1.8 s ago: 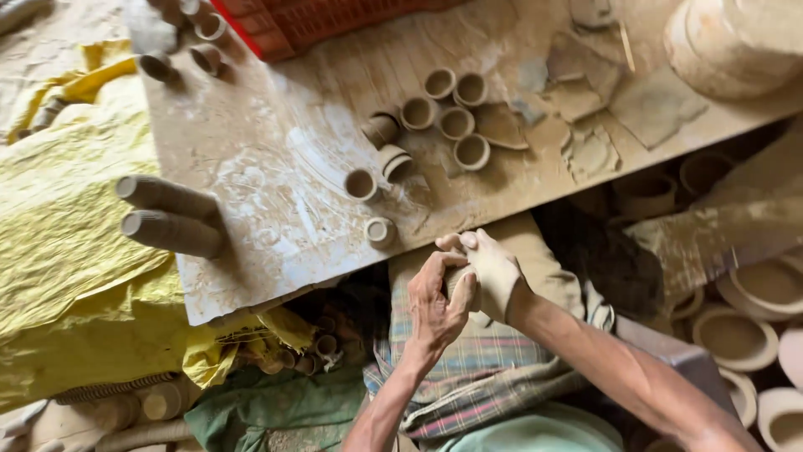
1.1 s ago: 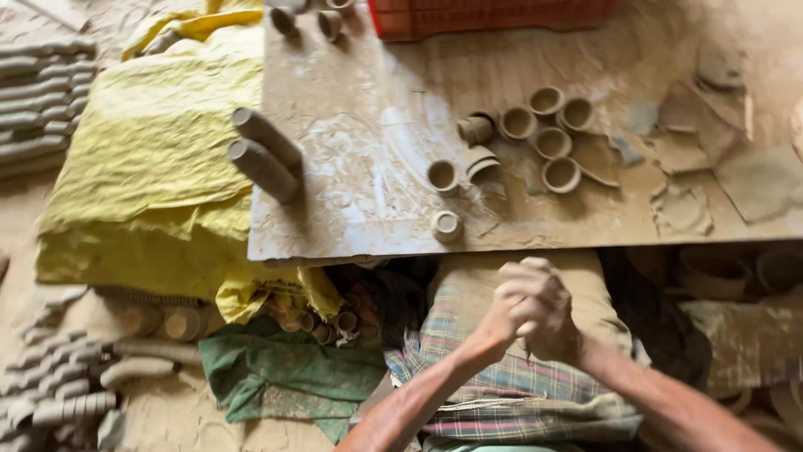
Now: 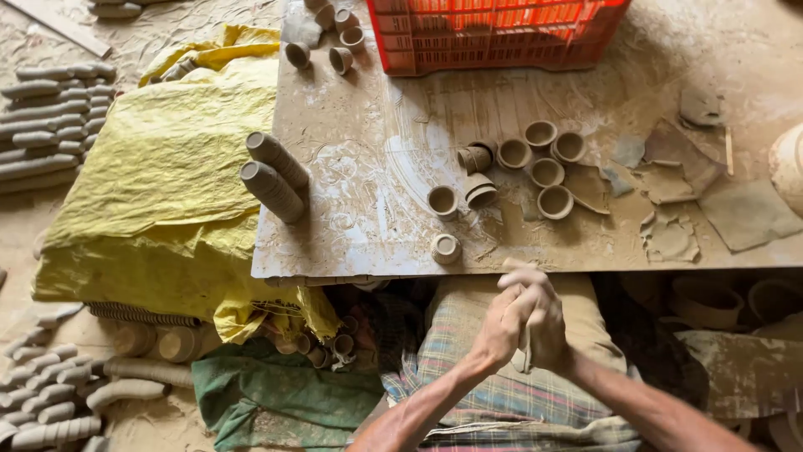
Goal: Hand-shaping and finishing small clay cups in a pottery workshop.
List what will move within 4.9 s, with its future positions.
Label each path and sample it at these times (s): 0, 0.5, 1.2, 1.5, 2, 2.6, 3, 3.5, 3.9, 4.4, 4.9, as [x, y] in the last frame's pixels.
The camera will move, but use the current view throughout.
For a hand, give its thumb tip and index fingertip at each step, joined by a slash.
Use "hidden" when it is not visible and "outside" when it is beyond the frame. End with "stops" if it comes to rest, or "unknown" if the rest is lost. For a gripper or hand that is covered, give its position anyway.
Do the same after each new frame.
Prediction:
small ribbed clay cup: hidden [519, 321] hidden hidden hidden hidden [502, 306] [509, 324] [515, 338] [509, 315] [503, 293]
clay-coated smoothing sheet: [526, 345] [553, 326] [524, 362] [535, 329] [526, 353] [540, 325] [537, 316] [517, 355] [531, 322] [526, 352] [542, 309]
left hand: [524, 299]/[532, 305] [519, 313]/[521, 304] [517, 302]/[528, 306] [520, 304]/[527, 305] [522, 306]/[534, 304] [521, 310]/[518, 306] [499, 289]/[507, 289] [511, 296]/[528, 290] [517, 314]/[520, 306] [521, 306]/[534, 310] [499, 279]/[496, 281]
right hand: [542, 296]/[520, 294] [506, 322]/[497, 286] [552, 272]/[514, 266] [548, 290]/[514, 284] [545, 283]/[526, 294] [496, 308]/[493, 292] [496, 305]/[498, 293] [502, 328]/[489, 302] [525, 265]/[487, 272] [527, 290]/[506, 287] [551, 255]/[531, 263]

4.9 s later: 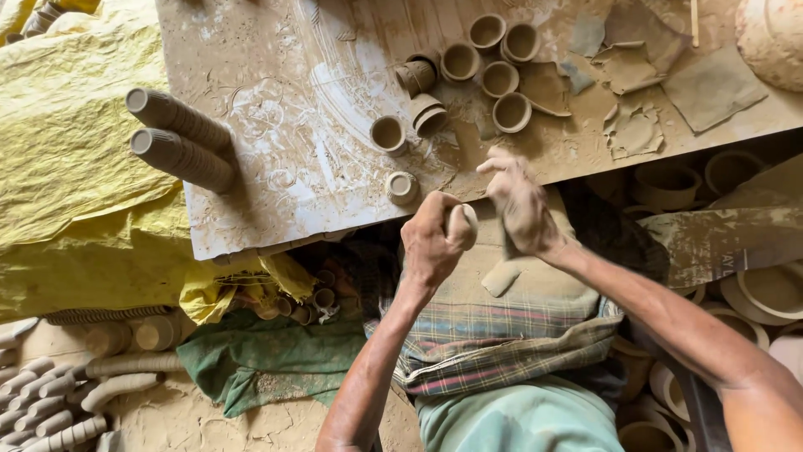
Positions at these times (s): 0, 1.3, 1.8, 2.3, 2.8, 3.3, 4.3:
small ribbed clay cup: [464, 225] [491, 227] [494, 223] [505, 229] stops
clay-coated smoothing sheet: [507, 234] [527, 217] [529, 220] [523, 220] [522, 223] [512, 226] [520, 233]
left hand: [458, 211]/[456, 213] [484, 222]/[495, 211] [511, 240]/[489, 201] [516, 246]/[500, 203] [516, 249]/[498, 206] [503, 239]/[494, 212] [511, 243]/[496, 203]
right hand: [510, 174]/[490, 187] [550, 186]/[498, 179] [545, 194]/[510, 177] [537, 208]/[503, 185] [535, 211]/[504, 192] [521, 219]/[500, 186] [522, 209]/[499, 187]

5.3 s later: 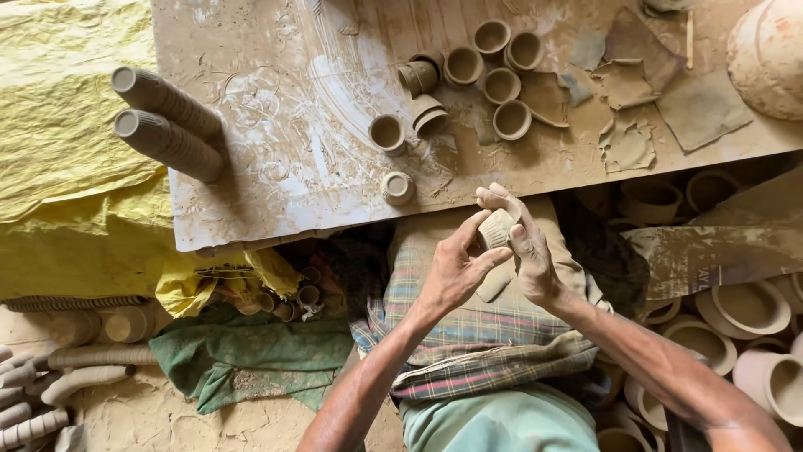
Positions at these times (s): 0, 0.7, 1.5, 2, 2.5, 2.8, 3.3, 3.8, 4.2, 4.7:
small ribbed clay cup: [498, 229] [525, 225] [531, 227] [519, 234] [519, 232] [529, 224] [526, 232] [505, 218] [512, 223] [511, 220]
clay-coated smoothing sheet: [514, 216] [543, 215] [551, 218] [530, 217] [532, 222] [541, 205] [535, 214] [516, 206] [528, 207] [517, 208]
left hand: [510, 252]/[492, 206] [511, 250]/[505, 211] [519, 259]/[521, 224] [504, 261]/[510, 221] [512, 250]/[510, 229] [518, 258]/[522, 215] [513, 257]/[518, 217] [503, 233]/[500, 211] [503, 248]/[503, 219] [498, 249]/[514, 223]
right hand: [518, 227]/[495, 189] [541, 226]/[520, 195] [553, 232]/[530, 197] [543, 216]/[511, 196] [541, 236]/[515, 201] [552, 217]/[526, 188] [550, 213]/[519, 193] [531, 219]/[507, 185] [536, 220]/[509, 191] [532, 200]/[500, 188]

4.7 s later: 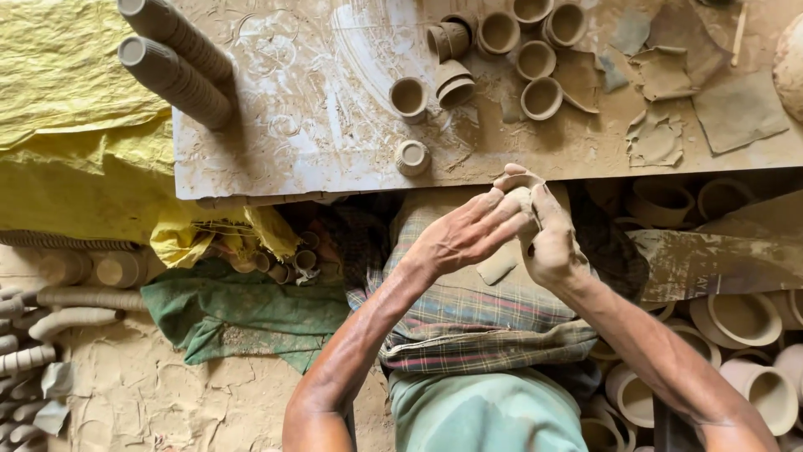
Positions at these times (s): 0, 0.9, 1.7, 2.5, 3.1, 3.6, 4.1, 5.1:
small ribbed clay cup: [521, 205] [510, 202] [471, 178] [499, 203] [490, 202] [496, 197] [485, 202] [497, 196]
clay-coated smoothing sheet: [527, 192] [526, 203] [520, 204] [513, 192] [516, 181] [521, 184] [511, 196] [519, 166]
left hand: [503, 233]/[524, 207] [487, 226]/[507, 200] [466, 190]/[476, 190] [488, 223]/[503, 214] [490, 216]/[494, 206] [493, 217]/[497, 201] [489, 207]/[482, 212] [492, 211]/[497, 214]
right hand: [544, 184]/[511, 170] [552, 172]/[503, 165] [535, 204]/[519, 188] [546, 186]/[508, 167] [548, 175]/[507, 161] [537, 186]/[497, 175] [537, 185]/[497, 195] [500, 208]/[495, 170]

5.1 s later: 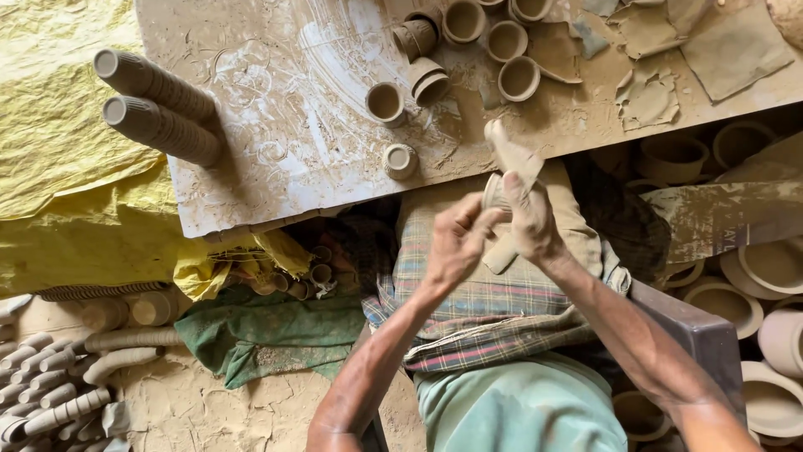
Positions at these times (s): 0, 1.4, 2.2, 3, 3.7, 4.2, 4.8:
small ribbed clay cup: [498, 195] [473, 198] [469, 200] [468, 215] stops
clay-coated smoothing sheet: [517, 163] [524, 191] hidden [486, 249] [494, 239] [487, 249] [484, 235]
left hand: [493, 210]/[499, 212] [466, 197]/[473, 171] [443, 194]/[484, 175] [460, 190]/[481, 202] [458, 206]/[473, 195] [461, 188]/[478, 200] [454, 187]/[476, 195]
right hand: [501, 206]/[494, 168] [575, 188]/[527, 177] [543, 204]/[533, 170] [483, 249]/[465, 228] [492, 228]/[474, 228] [472, 246]/[464, 237] [490, 235]/[473, 236]

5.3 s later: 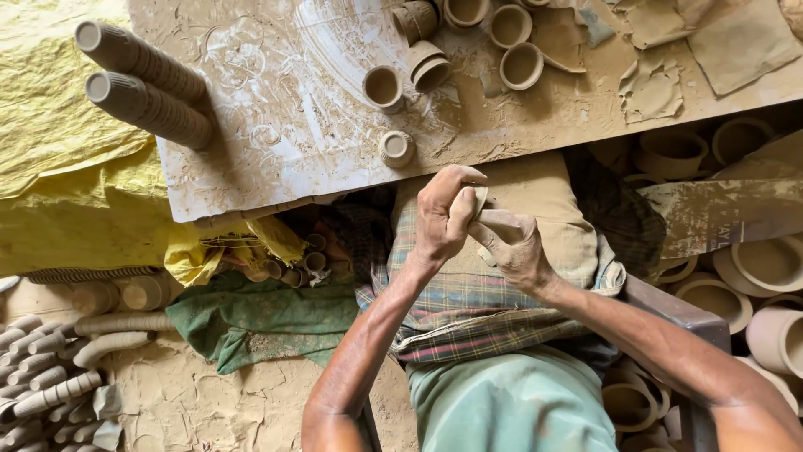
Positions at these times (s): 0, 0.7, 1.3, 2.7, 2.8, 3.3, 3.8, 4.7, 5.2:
left hand: [469, 190]/[481, 180] [458, 181]/[476, 184] [463, 198]/[474, 185] [484, 204]/[488, 190] [485, 193]/[489, 182] [472, 184]/[480, 188] [465, 180]/[479, 181] [477, 191]/[486, 193] [468, 179]/[474, 185]
right hand: [469, 228]/[462, 226] [480, 240]/[473, 243] [495, 220]/[478, 229] [490, 222]/[483, 231] [486, 224]/[482, 234] [478, 241]/[466, 227] [490, 238]/[481, 237] [481, 244]/[474, 238] [491, 223]/[468, 207]

